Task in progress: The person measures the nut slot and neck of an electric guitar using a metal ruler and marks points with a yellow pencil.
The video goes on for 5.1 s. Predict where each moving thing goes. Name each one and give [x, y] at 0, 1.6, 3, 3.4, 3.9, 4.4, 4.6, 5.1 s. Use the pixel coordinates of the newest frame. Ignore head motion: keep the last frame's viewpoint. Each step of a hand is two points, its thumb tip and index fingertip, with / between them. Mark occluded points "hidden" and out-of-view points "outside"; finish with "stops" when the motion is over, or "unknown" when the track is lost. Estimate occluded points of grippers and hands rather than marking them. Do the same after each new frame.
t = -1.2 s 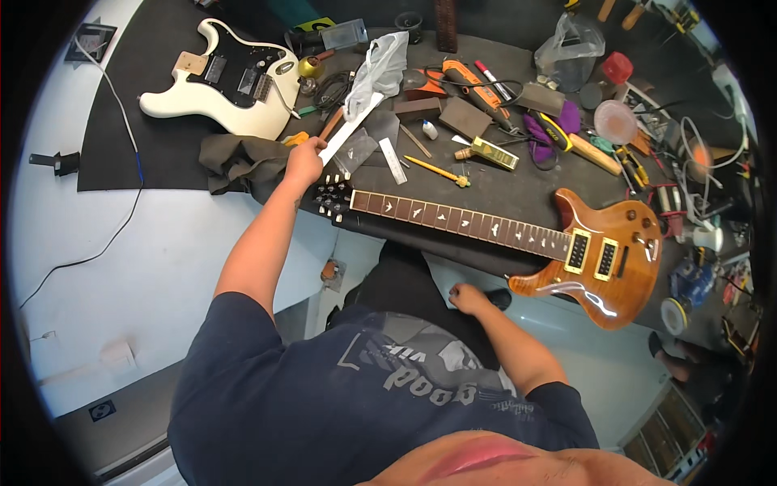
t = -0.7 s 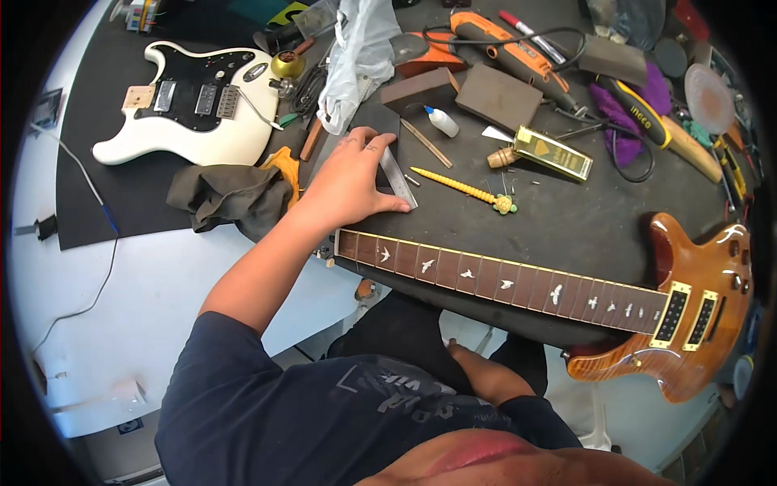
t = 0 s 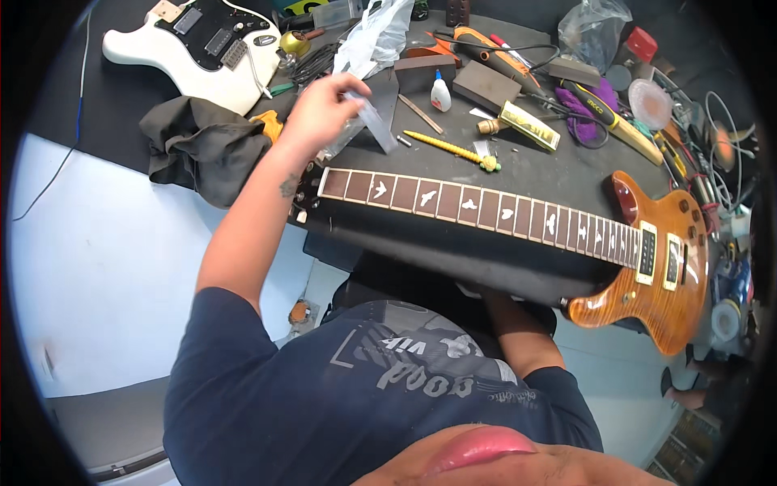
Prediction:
short metal ruler: [374, 123] [361, 211] [413, 213] [402, 215] [410, 165] [374, 161] stops
yellow ribbed pencil: [452, 148] [302, 104] [285, 114] [279, 111] [285, 111] stops
left hand: [362, 100]/[367, 91] [307, 87]/[315, 73] [300, 117]/[307, 104] [299, 114]/[305, 102] [304, 114]/[310, 105] [298, 113]/[305, 103] stops
right hand: [461, 250]/[465, 237] [366, 228]/[345, 201] [369, 210]/[357, 192] [366, 212]/[353, 194] [374, 158]/[394, 131] [357, 164]/[361, 142] [351, 196]/[355, 170] [346, 200]/[350, 175]

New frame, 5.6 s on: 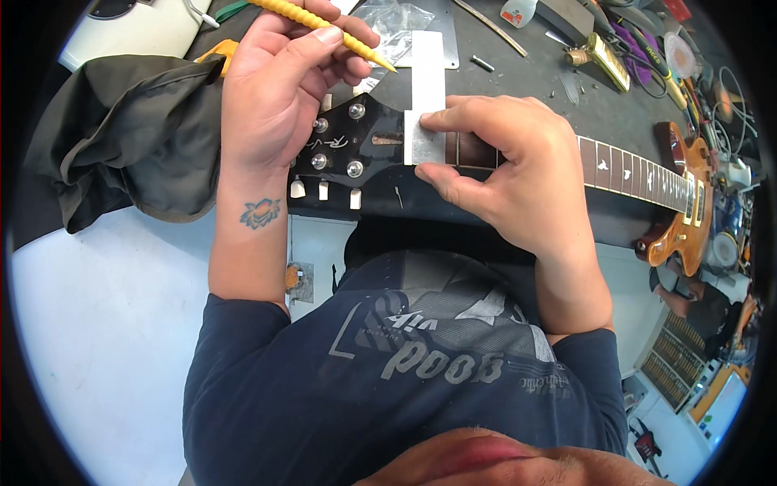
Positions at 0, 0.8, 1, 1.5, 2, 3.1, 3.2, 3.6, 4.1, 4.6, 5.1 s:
short metal ruler: [429, 97] [431, 100] [432, 100] [429, 101] [433, 110] [434, 154] stops
yellow ribbed pencil: [316, 23] [320, 26] [323, 28] [297, 49] [351, 37] [386, 64] [386, 65] stops
left hand: [320, 29]/[323, 10] [322, 35]/[333, 12] [331, 34]/[328, 20] [362, 85]/[349, 40] [389, 107]/[394, 81] [400, 138]/[373, 126] [399, 146]/[373, 128] [401, 151]/[376, 133] [402, 146]/[377, 127] [404, 149]/[377, 129] [398, 139]/[374, 122]
right hand: [436, 164]/[444, 126] [443, 173]/[442, 130] [444, 179]/[443, 131] [440, 181]/[440, 129] [438, 178]/[441, 130] [438, 171]/[443, 130] stops

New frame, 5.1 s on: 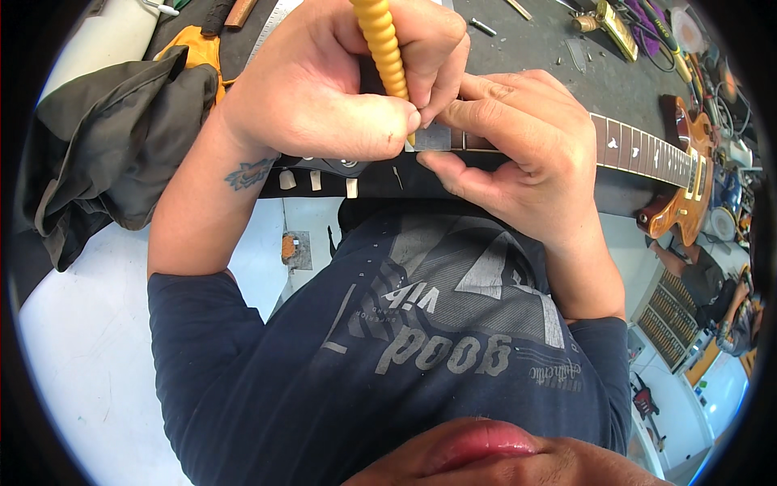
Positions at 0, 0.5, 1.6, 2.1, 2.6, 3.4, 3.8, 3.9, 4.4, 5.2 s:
short metal ruler: [435, 136] [435, 136] [435, 136] [435, 136] [436, 136] [436, 136] [432, 80] [430, 73] [431, 58] [433, 35]
yellow ribbed pencil: [384, 47] [386, 47] [389, 47] [391, 46] [392, 46] [392, 45] [355, 19] [349, 14] outside outside
left hand: [399, 132]/[368, 111] [401, 133]/[367, 109] [407, 138]/[374, 111] [407, 134]/[374, 112] [407, 134]/[378, 110] [405, 133]/[378, 111] [383, 90]/[371, 56] [357, 47]/[356, 17] [338, 17]/outside outside
right hand: [440, 152]/[444, 107] [438, 150]/[442, 104] [440, 152]/[441, 104] [441, 153]/[443, 105] [440, 153]/[443, 105] [440, 152]/[442, 105] [442, 149]/[442, 99] [444, 149]/[445, 99] [442, 126]/[448, 80] [447, 104]/[452, 80]

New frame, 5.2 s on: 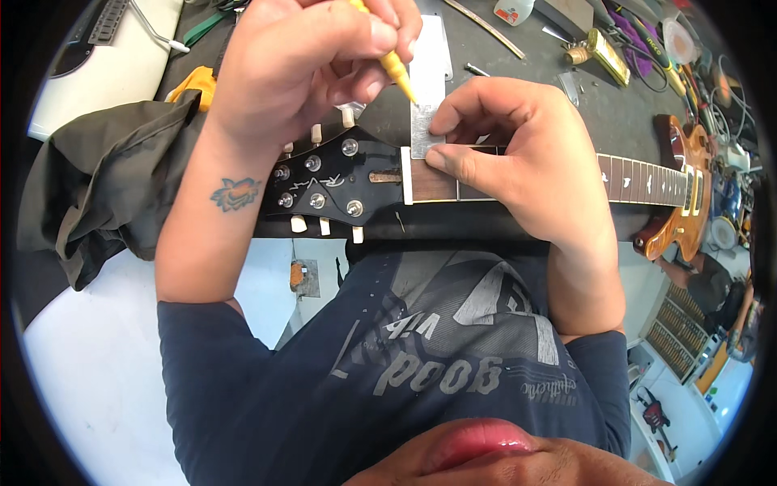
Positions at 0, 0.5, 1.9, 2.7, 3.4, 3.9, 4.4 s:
short metal ruler: [427, 86] [427, 127] [424, 134] [423, 135] [421, 133] [421, 133] [422, 108]
yellow ribbed pencil: [376, 39] [366, 52] [376, 60] [378, 61] [379, 62] [377, 60] [365, 51]
left hand: [356, 40]/[355, 26] [391, 98]/[379, 75] [406, 129]/[387, 105] [409, 125]/[388, 103] [402, 121]/[388, 99] [406, 120]/[386, 98] [401, 101]/[378, 78]
right hand: [442, 154]/[446, 130] [438, 153]/[436, 129] [433, 154]/[430, 126] [431, 154]/[429, 124] [425, 151]/[428, 121] stops

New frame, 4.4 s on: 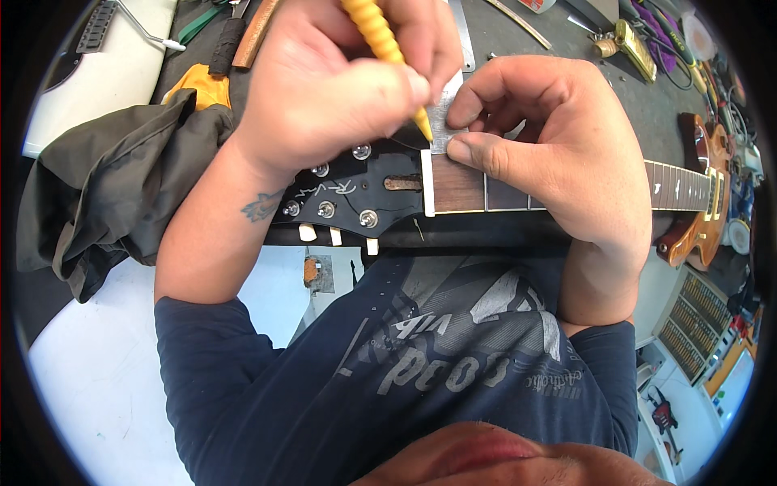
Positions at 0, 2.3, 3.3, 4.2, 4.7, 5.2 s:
short metal ruler: [446, 103] [441, 121] [439, 131] stops
left hand: [425, 97]/[396, 69] [438, 107]/[400, 81] [432, 120]/[394, 96] [422, 110]/[386, 95] [430, 117]/[389, 97] [422, 121]/[388, 99]

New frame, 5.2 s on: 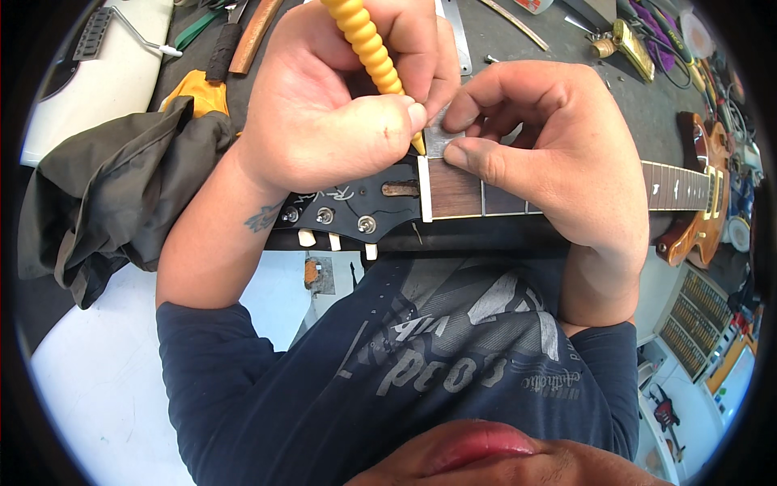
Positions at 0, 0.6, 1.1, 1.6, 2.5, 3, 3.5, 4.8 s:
short metal ruler: [436, 134] [437, 130] [447, 96] [447, 97] [447, 98] [451, 143] stops
yellow ribbed pencil: [373, 53] [368, 48] [368, 29] [369, 31] [370, 34] [390, 50] [398, 52] [395, 54]
left hand: [418, 130]/[384, 107] [420, 128]/[385, 98] [404, 62]/[388, 41] unknown

